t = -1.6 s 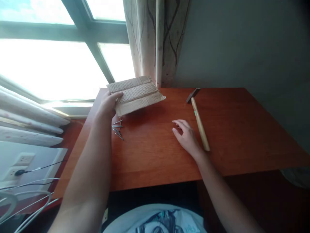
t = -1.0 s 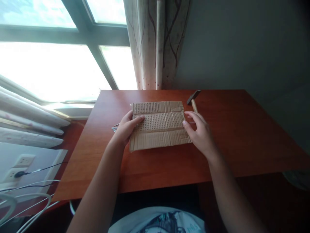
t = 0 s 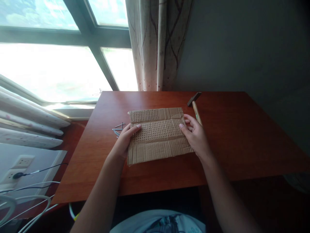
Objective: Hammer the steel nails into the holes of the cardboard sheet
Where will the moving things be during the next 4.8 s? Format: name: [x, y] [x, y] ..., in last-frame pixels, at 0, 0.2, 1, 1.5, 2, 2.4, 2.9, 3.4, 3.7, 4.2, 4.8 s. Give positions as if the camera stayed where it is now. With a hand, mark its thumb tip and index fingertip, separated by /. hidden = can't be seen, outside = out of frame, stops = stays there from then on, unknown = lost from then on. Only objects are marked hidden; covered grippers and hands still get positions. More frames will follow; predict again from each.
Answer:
left hand: [142, 126]/[144, 122] [140, 126]/[143, 122] [121, 118]/[116, 107] [152, 134]/[155, 125] [154, 137]/[156, 126] [155, 137]/[157, 128] [113, 139]/[111, 134] [119, 137]/[120, 134] [118, 135]/[121, 131] [118, 129]/[120, 130] [116, 129]/[118, 130]
right hand: [180, 125]/[182, 116] [180, 126]/[181, 117] [177, 127]/[180, 118] [162, 136]/[158, 128] [162, 138]/[155, 129] [162, 138]/[155, 129] [165, 137]/[157, 129] [167, 136]/[159, 128] stops

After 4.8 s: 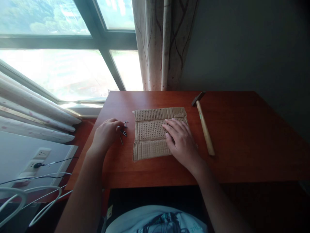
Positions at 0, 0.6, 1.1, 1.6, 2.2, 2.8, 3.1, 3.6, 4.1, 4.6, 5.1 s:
perforated cardboard sheet: [162, 131] [162, 131] [162, 131] [162, 131] [162, 131] [162, 131] [163, 129] [165, 121] stops
left hand: [121, 127]/[123, 127] [123, 124]/[124, 125] [128, 123]/[127, 124] [126, 122]/[130, 123] [118, 126]/[119, 124] [122, 135]/[123, 128] [126, 131]/[126, 129] [128, 129]/[128, 129] [127, 130]/[128, 126] [129, 132]/[128, 134] [124, 123]/[127, 123]
right hand: [168, 134]/[162, 125] [168, 134]/[162, 125] [168, 134]/[162, 125] [168, 134]/[161, 125] [168, 134]/[162, 125] [168, 134]/[162, 125] [169, 131]/[162, 123] [171, 121]/[164, 116] stops

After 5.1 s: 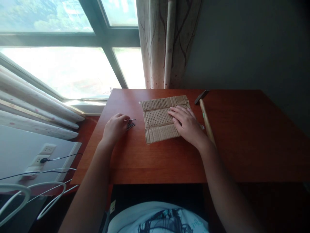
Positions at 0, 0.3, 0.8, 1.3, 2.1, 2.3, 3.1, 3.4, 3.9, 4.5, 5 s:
left hand: [127, 120]/[130, 120] [125, 122]/[127, 122] [124, 123]/[125, 124] [127, 123]/[125, 124] [128, 120]/[130, 118] [126, 123]/[133, 121] [134, 124]/[133, 124] [133, 124]/[133, 124] [124, 126]/[124, 125] [128, 130]/[128, 131] [127, 134]/[128, 134]

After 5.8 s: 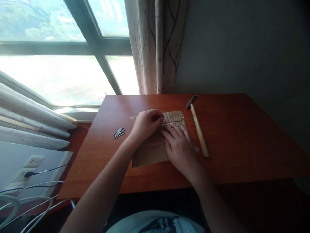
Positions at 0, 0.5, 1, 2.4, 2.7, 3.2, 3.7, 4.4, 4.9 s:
wooden-handled hammer: [197, 123] [197, 123] [197, 123] [197, 123] [197, 123] [197, 122] [200, 122] [191, 126] [196, 127]
right hand: [167, 140]/[158, 131] [166, 139]/[159, 130] [168, 140]/[160, 131] [167, 140]/[159, 130] [179, 134]/[172, 124] [194, 120]/[193, 121] [194, 120]/[194, 125] [188, 127]/[194, 136] [188, 127]/[192, 135]

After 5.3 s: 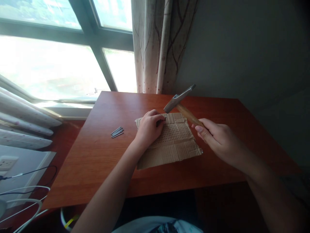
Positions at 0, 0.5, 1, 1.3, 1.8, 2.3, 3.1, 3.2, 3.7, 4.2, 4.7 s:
wooden-handled hammer: [203, 127] [198, 127] [194, 129] [194, 129] [194, 128] [192, 131] [197, 132] [196, 131] [196, 132] [193, 134] [193, 137]
left hand: [163, 121]/[166, 122] [162, 121]/[165, 123] [163, 122]/[165, 124] [164, 128]/[164, 121] [163, 129]/[164, 122] [163, 129]/[162, 119] [142, 111]/[144, 108] [144, 112]/[150, 111] [142, 112]/[150, 110] [142, 111]/[149, 108] [138, 111]/[143, 107]
right hand: [195, 127]/[196, 134] [193, 129]/[196, 137] [192, 132]/[191, 137] [192, 132]/[191, 136] [191, 131]/[190, 136] [190, 133]/[191, 140] [187, 129]/[191, 132] [186, 129]/[191, 132] [185, 126]/[189, 129] [183, 127]/[187, 130] [186, 128]/[186, 134]

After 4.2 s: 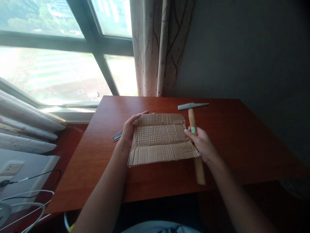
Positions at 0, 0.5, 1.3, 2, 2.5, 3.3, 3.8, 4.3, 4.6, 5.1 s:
wooden-handled hammer: [194, 136] [193, 139] [200, 139] [196, 137] [195, 142] [207, 126] [226, 124] [218, 124] [214, 125] [213, 127]
left hand: [143, 115]/[149, 111] [139, 114]/[144, 111] [162, 135]/[168, 129] [168, 141]/[168, 129] [169, 141]/[168, 129] [170, 142]/[168, 129] [169, 141]/[168, 128] [132, 127]/[133, 130] [144, 132]/[145, 131] [144, 132]/[146, 128]
right hand: [184, 130]/[188, 133] [187, 130]/[188, 136] [193, 129]/[192, 137] [186, 132]/[191, 135] [185, 135]/[189, 138] [199, 121]/[200, 125] [217, 121]/[214, 132] [207, 119]/[202, 126] [203, 120]/[200, 127] [203, 123]/[200, 129]

